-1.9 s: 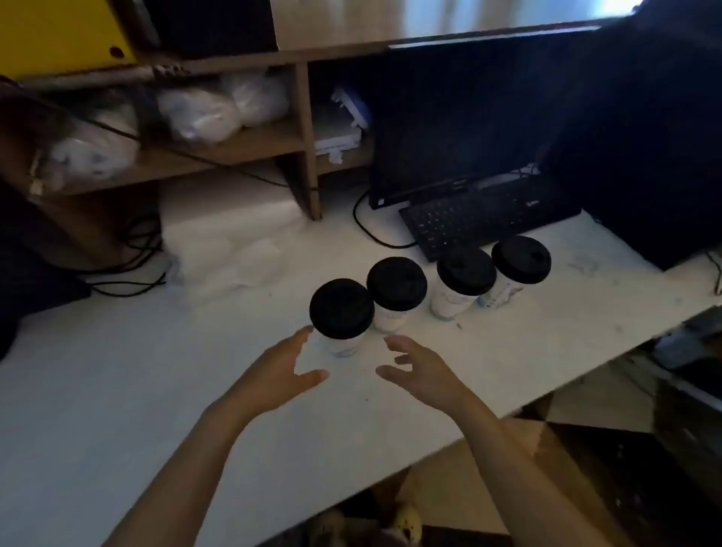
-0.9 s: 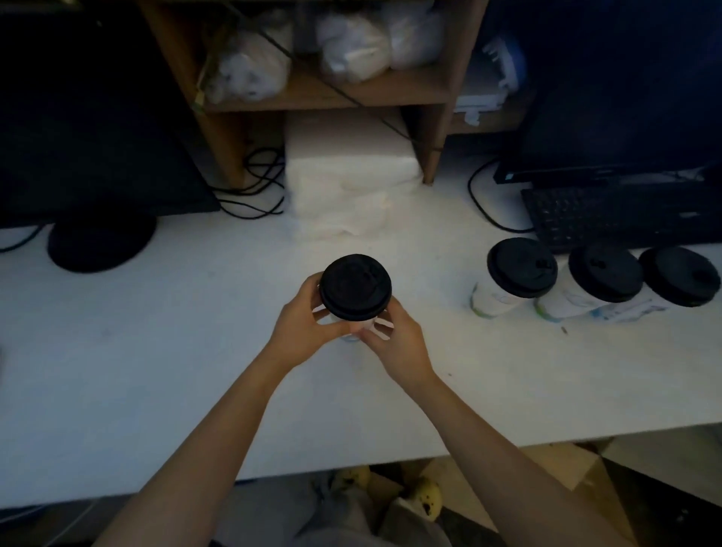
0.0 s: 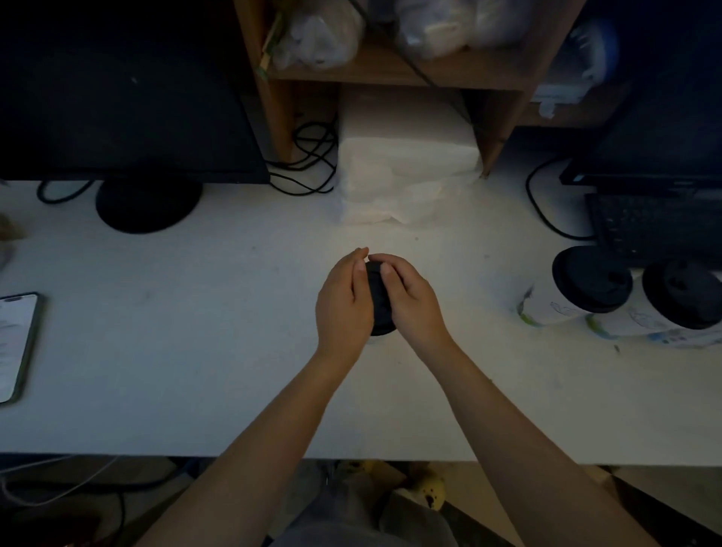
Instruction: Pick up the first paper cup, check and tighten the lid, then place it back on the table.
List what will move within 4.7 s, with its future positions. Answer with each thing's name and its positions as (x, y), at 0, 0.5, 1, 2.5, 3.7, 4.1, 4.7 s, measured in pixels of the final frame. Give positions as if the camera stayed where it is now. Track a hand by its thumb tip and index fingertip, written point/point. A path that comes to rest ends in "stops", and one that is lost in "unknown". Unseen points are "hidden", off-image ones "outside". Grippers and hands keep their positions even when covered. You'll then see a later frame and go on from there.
white paper cup with black lid: (373, 301) (378, 301) (379, 313) (377, 319) (364, 318) (370, 321) (389, 226)
left hand: (355, 262)/(365, 246) (362, 258)/(375, 246) (367, 232)/(372, 229) (415, 284)/(418, 257) (410, 277)/(399, 250) (403, 285)/(389, 254) (461, 188)/(406, 125)
right hand: (384, 264)/(367, 256) (393, 267)/(374, 259) (398, 306)/(407, 294) (354, 346)/(380, 294) (349, 347)/(370, 298) (344, 346)/(368, 295) (370, 268)/(399, 220)

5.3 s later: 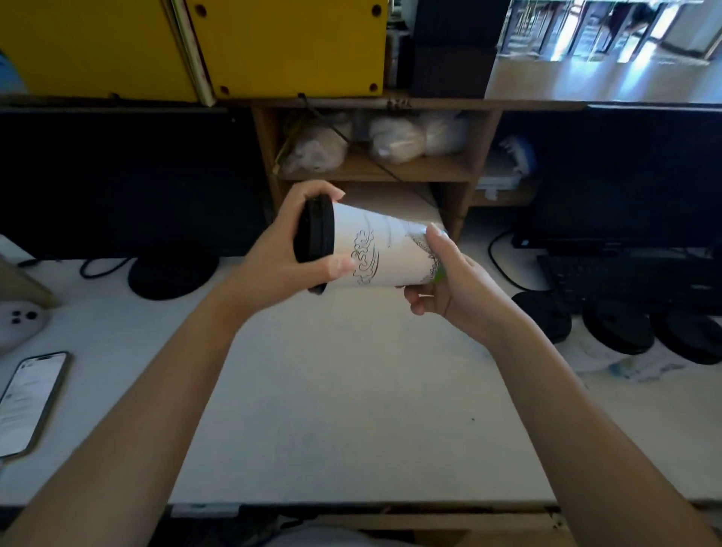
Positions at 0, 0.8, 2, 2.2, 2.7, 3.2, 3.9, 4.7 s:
white paper cup with black lid: (370, 247) (377, 286) (455, 284) (466, 259) (478, 193) (465, 206) (473, 215) (468, 210)
left hand: (354, 263)/(346, 194) (361, 279)/(344, 243) (429, 287)/(428, 256) (437, 290)/(440, 252) (465, 245)/(451, 203) (457, 255)/(442, 217) (452, 207)/(447, 192) (474, 220)/(467, 183)
right hand: (422, 228)/(391, 255) (420, 260)/(410, 266) (482, 276)/(500, 260) (489, 246)/(519, 222) (469, 179)/(504, 140) (453, 196)/(485, 157) (494, 238)/(506, 212) (445, 251)/(475, 220)

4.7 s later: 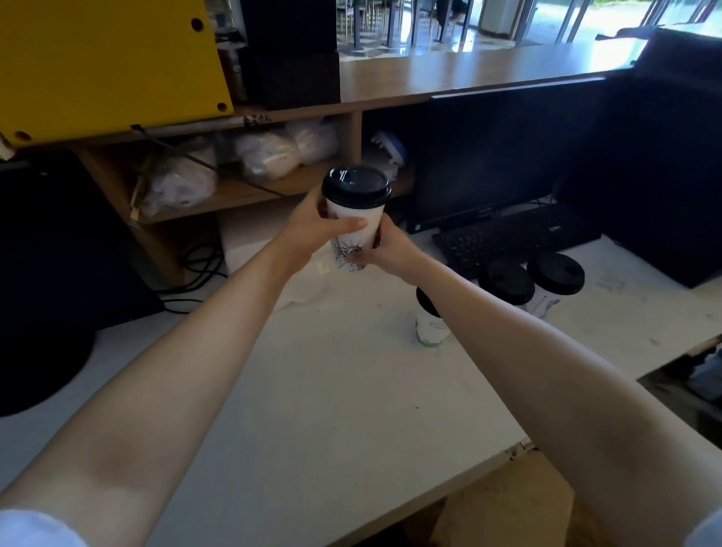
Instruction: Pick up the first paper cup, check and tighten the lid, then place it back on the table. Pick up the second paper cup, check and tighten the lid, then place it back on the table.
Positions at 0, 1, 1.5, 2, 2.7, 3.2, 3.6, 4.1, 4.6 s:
white paper cup with black lid: (354, 217) (337, 298) stops
white paper cup with black lid: (433, 317) (433, 317) (433, 317) (452, 304) (426, 308) (375, 353) (370, 357) (367, 353) (380, 365)
left hand: (362, 225)/(346, 189) (342, 315)/(321, 280) (340, 335)/(316, 318) (441, 336)/(417, 298) (429, 328)/(404, 289) (383, 375)/(355, 331) (327, 345)/(331, 327) (343, 331)/(346, 320) (365, 317)/(365, 316)
right hand: (345, 260)/(366, 221) (334, 331)/(349, 302) (351, 337)/(363, 314) (442, 349)/(462, 332) (415, 332)/(428, 299) (370, 378)/(380, 336) (405, 332)/(391, 319) (373, 321)/(362, 319) (399, 355)/(400, 344)

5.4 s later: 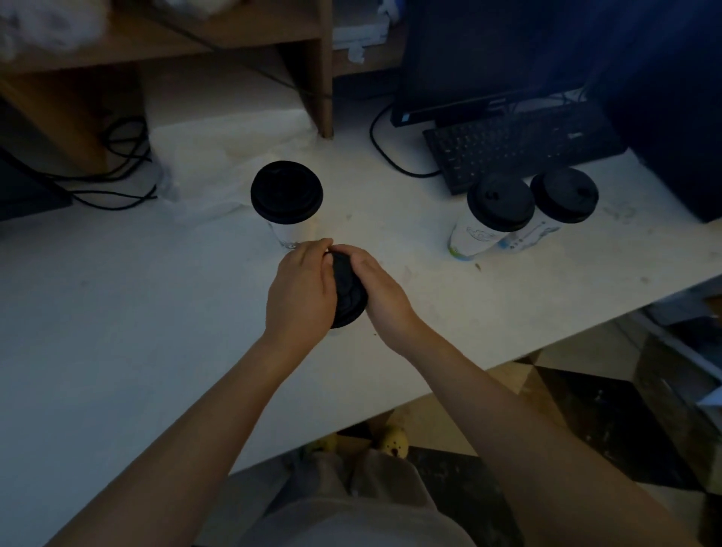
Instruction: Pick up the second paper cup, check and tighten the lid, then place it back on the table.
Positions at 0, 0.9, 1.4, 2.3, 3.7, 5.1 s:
white paper cup with black lid: (341, 291) (330, 295) (331, 286) (328, 290) (399, 136) (377, 152)
left hand: (323, 254)/(326, 237) (365, 261)/(363, 245) (370, 269)/(328, 232) (366, 277)/(343, 253) (327, 159)/(308, 54) (362, 164)/(330, 83)
right hand: (350, 263)/(329, 255) (312, 334)/(318, 289) (307, 322)/(325, 279) (315, 330)/(322, 283) (461, 102)/(453, 80) (430, 108)/(405, 135)

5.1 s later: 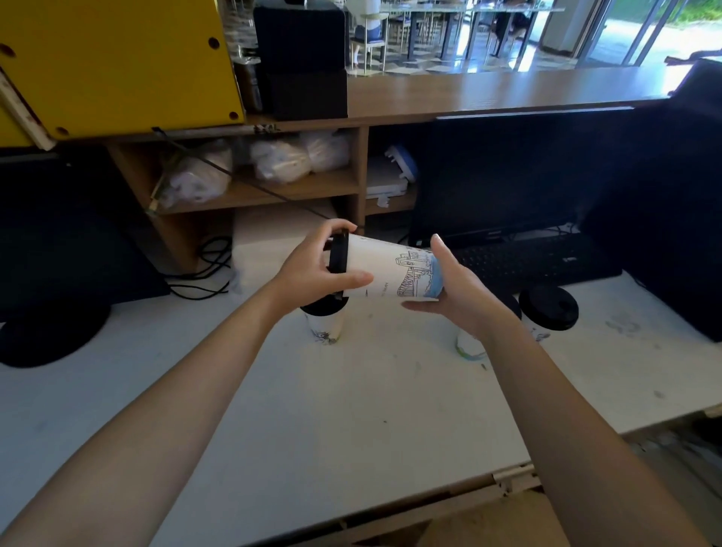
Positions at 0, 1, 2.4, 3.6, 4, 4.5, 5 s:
white paper cup with black lid: (386, 268) (387, 241) (400, 212) (404, 174) (397, 242) (392, 290) (391, 291)
left hand: (372, 276)/(356, 228) (374, 281)/(352, 235) (379, 226)/(370, 209) (418, 182)/(394, 155) (412, 258)/(383, 229) (406, 307)/(377, 279) (387, 325)/(371, 316)
right hand: (422, 243)/(409, 257) (407, 217)/(403, 218) (426, 197)/(435, 185) (392, 221)/(409, 187) (388, 285)/(397, 256) (388, 324)/(393, 302) (398, 344)/(407, 318)

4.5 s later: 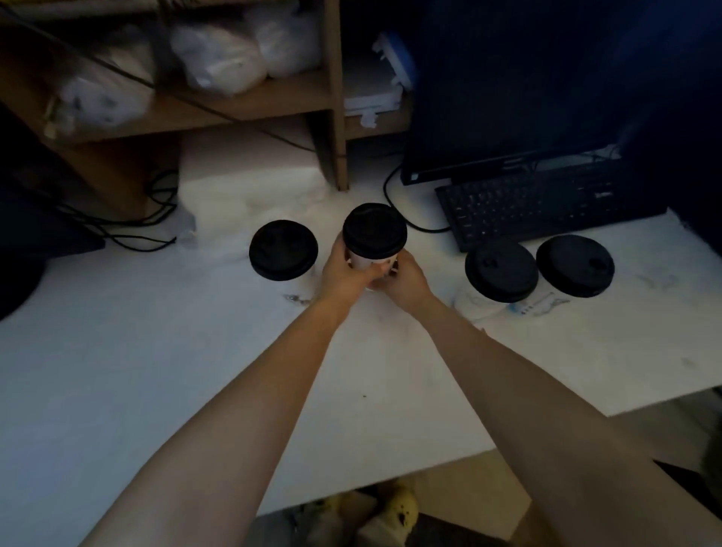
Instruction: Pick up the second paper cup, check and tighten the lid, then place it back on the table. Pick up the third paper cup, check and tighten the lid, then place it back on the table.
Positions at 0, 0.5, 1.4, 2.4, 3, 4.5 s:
white paper cup with black lid: (495, 280) (495, 280) (498, 282) (312, 354) (306, 355) (330, 364)
left hand: (391, 265)/(357, 227) (368, 285)/(350, 272) (489, 306)/(482, 256) (320, 377)/(307, 317) (291, 319)/(309, 300) (316, 314)/(321, 298)
right hand: (370, 283)/(377, 255) (380, 309)/(394, 275) (479, 312)/(502, 280) (316, 379)/(333, 329) (334, 306)/(317, 303) (331, 315)/(318, 318)

